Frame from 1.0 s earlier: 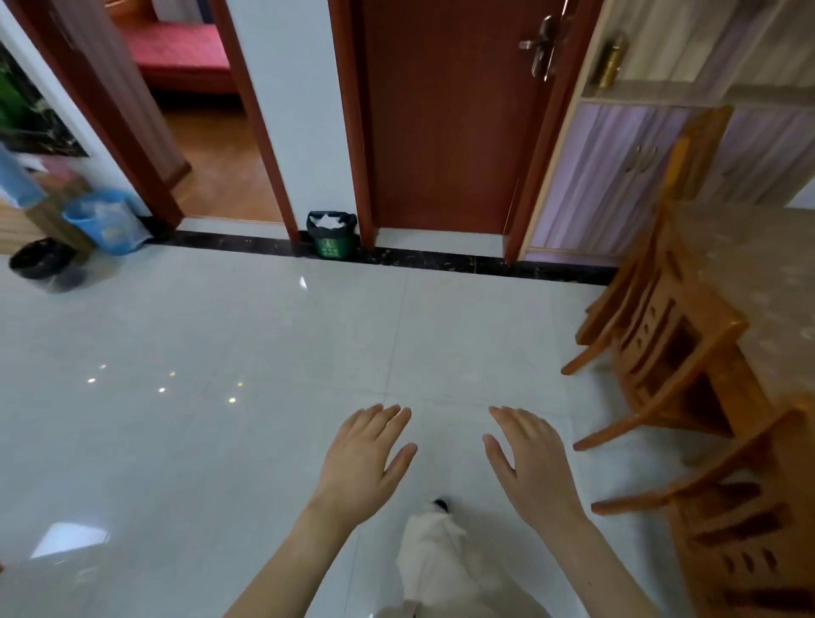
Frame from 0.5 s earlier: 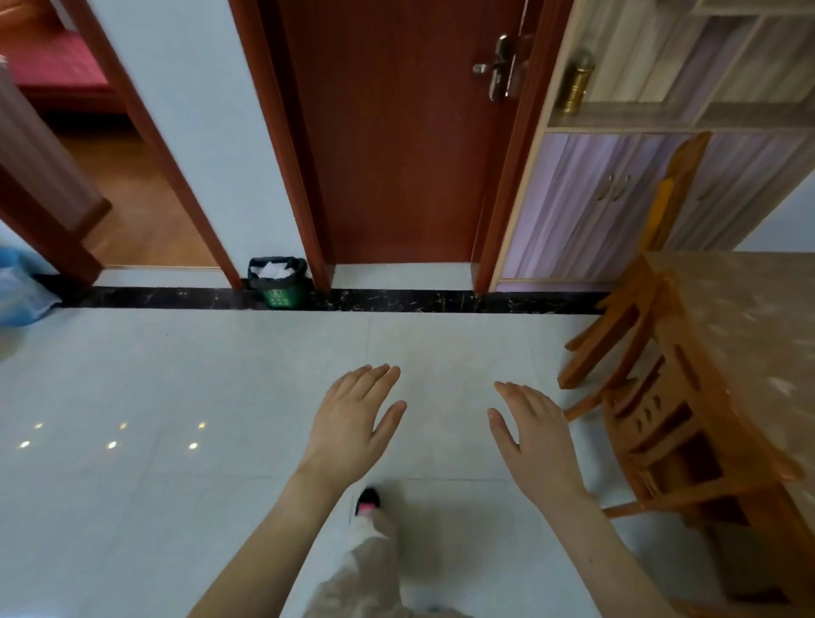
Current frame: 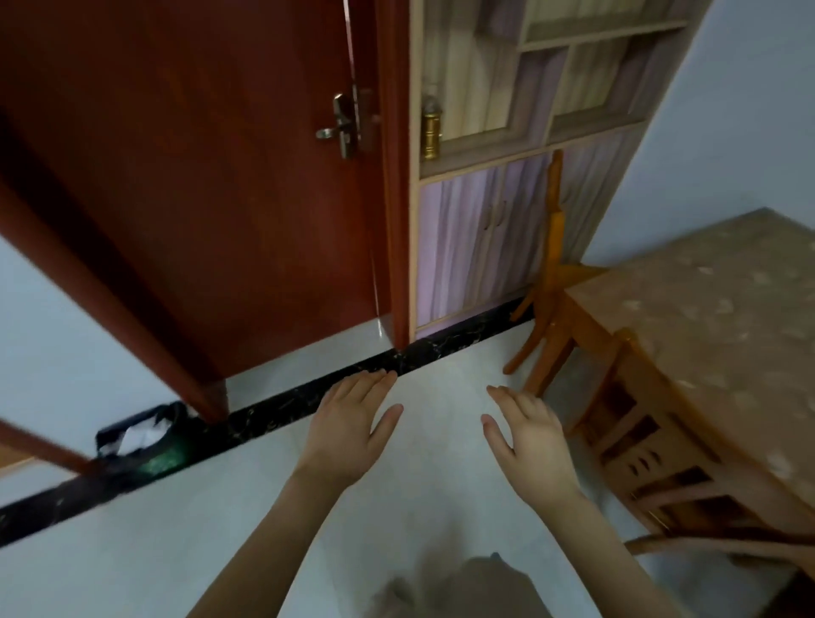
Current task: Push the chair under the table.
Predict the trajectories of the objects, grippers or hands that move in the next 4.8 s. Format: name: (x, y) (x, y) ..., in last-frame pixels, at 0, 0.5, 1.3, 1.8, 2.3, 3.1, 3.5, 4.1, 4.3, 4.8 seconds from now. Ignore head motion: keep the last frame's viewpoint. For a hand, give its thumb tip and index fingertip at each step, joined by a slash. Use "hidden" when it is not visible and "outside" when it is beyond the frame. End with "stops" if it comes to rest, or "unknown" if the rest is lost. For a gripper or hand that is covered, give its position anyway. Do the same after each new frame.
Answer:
wooden chair: (553, 270) (553, 270) (553, 270) (571, 269) (567, 275) (577, 272) (592, 272) (607, 265) stops
left hand: (396, 403)/(392, 378) (432, 265)/(432, 261) (510, 159)/(520, 161) (555, 170)/(553, 155) (552, 184)/(548, 168) (559, 175)/(565, 161) (579, 170)/(587, 156) (601, 154)/(609, 145) stops
right hand: (489, 415)/(491, 395) (489, 270)/(494, 270) (534, 178)/(543, 182) (552, 187)/(565, 191) (548, 200)/(552, 194) (551, 188)/(559, 188) (566, 182)/(576, 182) (579, 167)/(594, 168) stops

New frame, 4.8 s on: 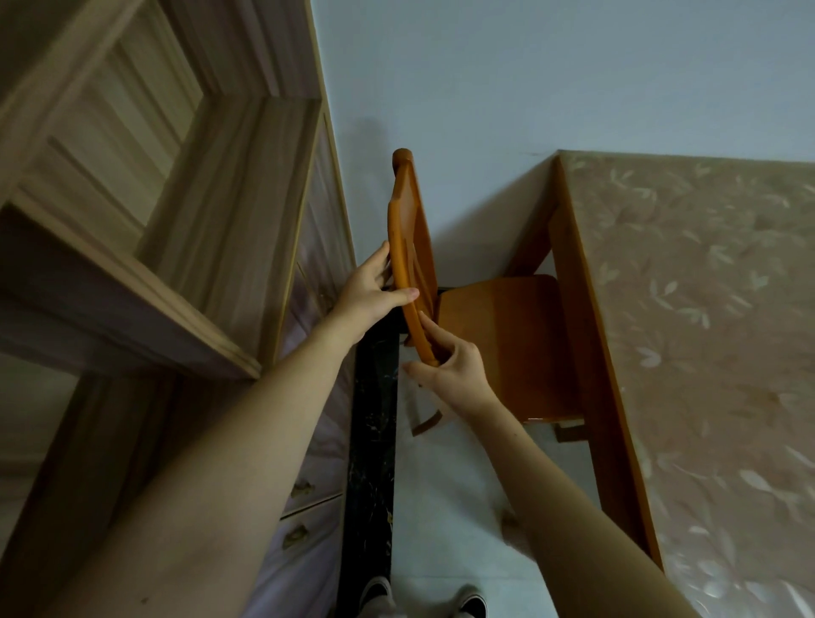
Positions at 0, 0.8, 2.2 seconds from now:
wooden chair: (462, 325) (473, 310) (505, 311)
left hand: (419, 297)/(392, 242) (443, 294)/(416, 242) (462, 286)/(444, 244)
right hand: (402, 365)/(416, 313) (437, 362)/(446, 312) (467, 351)/(480, 306)

